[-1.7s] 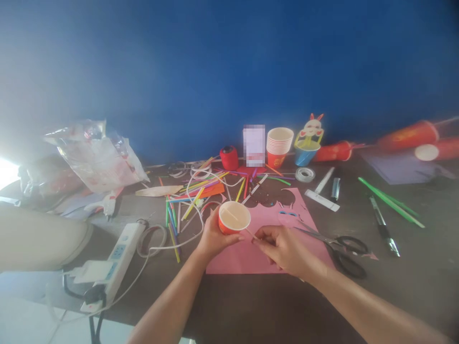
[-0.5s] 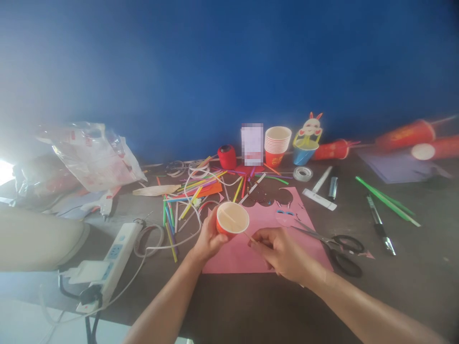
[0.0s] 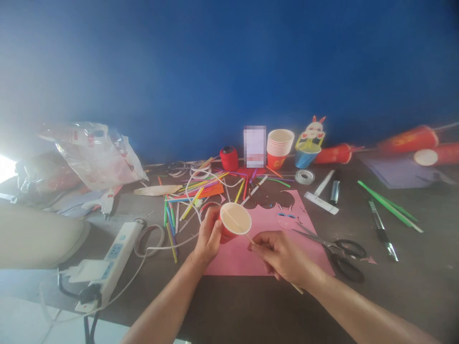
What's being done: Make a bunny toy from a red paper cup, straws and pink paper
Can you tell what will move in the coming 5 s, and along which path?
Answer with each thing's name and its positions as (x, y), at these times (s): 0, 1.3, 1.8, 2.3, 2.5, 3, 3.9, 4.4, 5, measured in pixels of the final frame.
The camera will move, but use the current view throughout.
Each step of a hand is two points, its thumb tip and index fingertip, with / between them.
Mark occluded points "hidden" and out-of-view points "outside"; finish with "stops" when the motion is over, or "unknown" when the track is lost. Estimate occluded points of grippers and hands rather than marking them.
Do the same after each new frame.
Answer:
red paper cup: (234, 222) (231, 218) (226, 218) (232, 221) (231, 220) (234, 217) (223, 216) (220, 220) (214, 217)
wooden stick: (255, 245) (251, 238) (253, 236) (255, 243) (254, 238) (259, 241) (236, 246) (187, 205) (191, 201)
black-handled scissors: (333, 248) (333, 248) (333, 248) (333, 248) (333, 248) (333, 248) (333, 246) (333, 245) (281, 237)
left hand: (220, 220)/(225, 212) (217, 216)/(221, 208) (215, 219)/(216, 209) (218, 220)/(222, 211) (216, 219)/(221, 210) (238, 233)/(223, 204) (216, 220)/(220, 202) (199, 213)/(231, 211) (198, 208)/(225, 207)
right hand: (250, 245)/(252, 256) (249, 240)/(245, 244) (263, 246)/(257, 245) (260, 245)/(259, 257) (261, 242)/(260, 253) (267, 250)/(264, 254) unknown

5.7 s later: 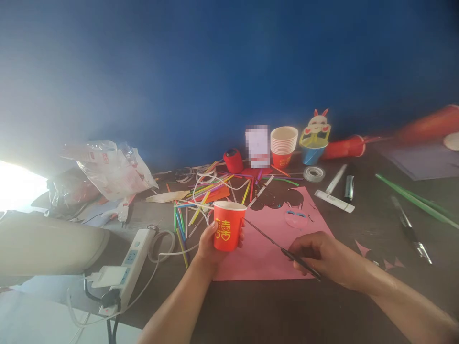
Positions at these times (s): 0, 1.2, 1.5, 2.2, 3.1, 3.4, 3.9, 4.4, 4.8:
wooden stick: (203, 206) (203, 207) (204, 207) (201, 210) (203, 209) (204, 212) (207, 219) (204, 219) (203, 220)
left hand: (216, 221)/(238, 219) (223, 222)/(237, 219) (225, 223)/(236, 217) (232, 223)/(237, 218) (232, 222)/(238, 218) (231, 221)/(235, 213) (233, 227)/(237, 213) (234, 225)/(233, 210) (234, 224)/(232, 210)
right hand: (290, 262)/(293, 268) (293, 257)/(297, 265) (293, 256)/(299, 268) (288, 255)/(297, 265) (285, 251)/(297, 261) (286, 247)/(294, 258) (294, 254)/(300, 259) (295, 257)/(300, 260) (297, 259)/(300, 260)

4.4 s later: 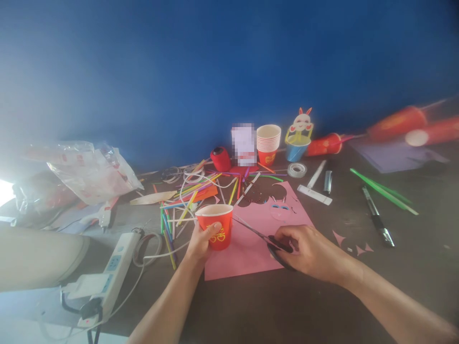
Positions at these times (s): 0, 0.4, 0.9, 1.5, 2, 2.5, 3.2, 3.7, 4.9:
black-handled scissors: (268, 240) (269, 240) (269, 241) (271, 244) (271, 244) (272, 244) (270, 239) (273, 242) (277, 247)
left hand: (220, 223)/(220, 209) (220, 223)/(219, 208) (221, 224)/(217, 208) (224, 228)/(222, 214) (224, 227)/(221, 215) (227, 228)/(225, 217) (222, 219)/(220, 211) (222, 223)/(219, 214) (227, 230)/(226, 223)
right hand: (278, 251)/(282, 253) (280, 252)/(283, 253) (280, 252)/(284, 255) (278, 252)/(284, 256) (279, 251)/(285, 257) (279, 251)/(287, 258) (279, 250)/(283, 253) (281, 250)/(288, 257) (286, 252)/(294, 258)

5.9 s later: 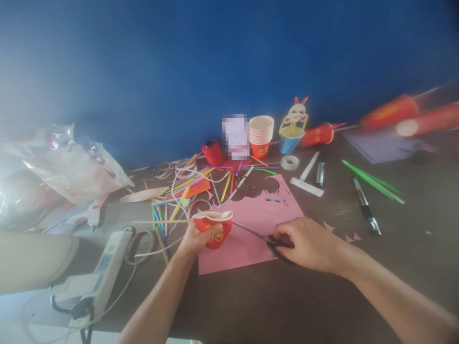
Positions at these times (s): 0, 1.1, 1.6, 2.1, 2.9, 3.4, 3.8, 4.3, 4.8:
red paper cup: (213, 229) (217, 226) (224, 227) (222, 220) (221, 217) (223, 216) (223, 217) (225, 218) (227, 218)
wooden stick: (176, 222) (176, 229) (216, 283) (235, 263) (245, 241) (247, 240) (247, 241) (252, 244) (252, 242)
black-handled scissors: (268, 239) (360, 204) hidden hidden (360, 184) stops
left hand: (222, 226)/(222, 219) (220, 232)/(226, 215) (237, 255)/(221, 205) (236, 241)/(216, 206) (234, 230)/(212, 206) (234, 229)/(213, 205) (235, 229)/(214, 205) (235, 230)/(215, 205) (233, 228)/(219, 205)
right hand: (278, 244)/(288, 251) (359, 205)/(376, 212) unknown

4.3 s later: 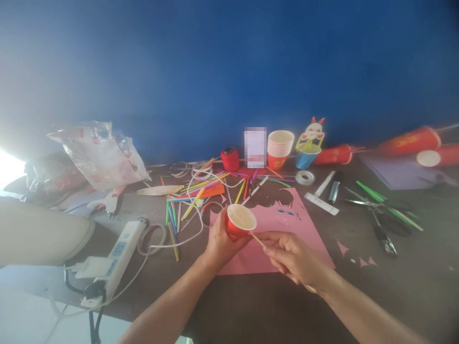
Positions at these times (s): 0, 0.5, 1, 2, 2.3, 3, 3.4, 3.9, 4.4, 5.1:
red paper cup: (240, 222) (242, 221) (244, 223) (244, 242) (237, 228) (241, 226) stops
wooden stick: (267, 249) (266, 248) (266, 238) (263, 252) (257, 234) (253, 226) (241, 230) (249, 224) (248, 223) (247, 226)
left hand: (249, 234)/(232, 207) (246, 233)/(235, 208) (258, 241)/(234, 204) (246, 281)/(249, 223) (245, 257)/(240, 211) (246, 253)/(246, 216) (249, 253)/(248, 222) (251, 244)/(243, 212) (250, 243)/(243, 211) (249, 247)/(246, 220)
right hand: (262, 244)/(251, 234) (268, 252)/(252, 235) (261, 239)/(251, 229) (265, 249)/(257, 255) (269, 246)/(267, 237) (275, 227)/(281, 238) (272, 228)/(273, 235) (278, 222)/(279, 230) (275, 226)/(275, 219) (272, 229)/(275, 230)

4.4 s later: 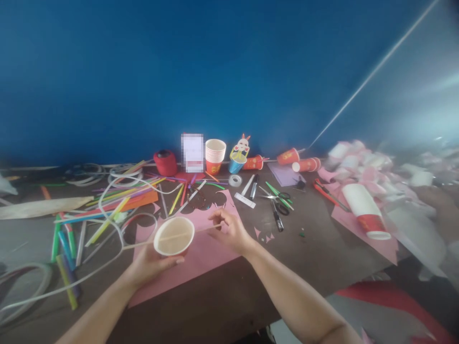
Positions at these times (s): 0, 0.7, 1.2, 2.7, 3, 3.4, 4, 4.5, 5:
red paper cup: (174, 238) (177, 239) (163, 234) (186, 205) (211, 189) stops
wooden stick: (179, 234) (179, 238) (228, 215) (253, 191) stops
green straws: (279, 196) (279, 196) (279, 196) (279, 196) (279, 196) (279, 196) (279, 196) (297, 177) (220, 231)
left hand: (184, 254)/(177, 223) (183, 259)/(181, 231) (171, 247)/(170, 222) (197, 211)/(185, 191) (221, 197)/(209, 180) (219, 201)/(199, 177) (209, 248)/(209, 237) (206, 251)/(208, 240) (209, 219)/(216, 221)
right hand: (207, 231)/(209, 224) (205, 235)/(208, 235) (242, 206)/(244, 216) (219, 284)/(212, 279) (219, 284)/(211, 277) (220, 281)/(214, 274) (273, 188)/(275, 187) (300, 170)/(298, 169) (213, 225)/(213, 222)

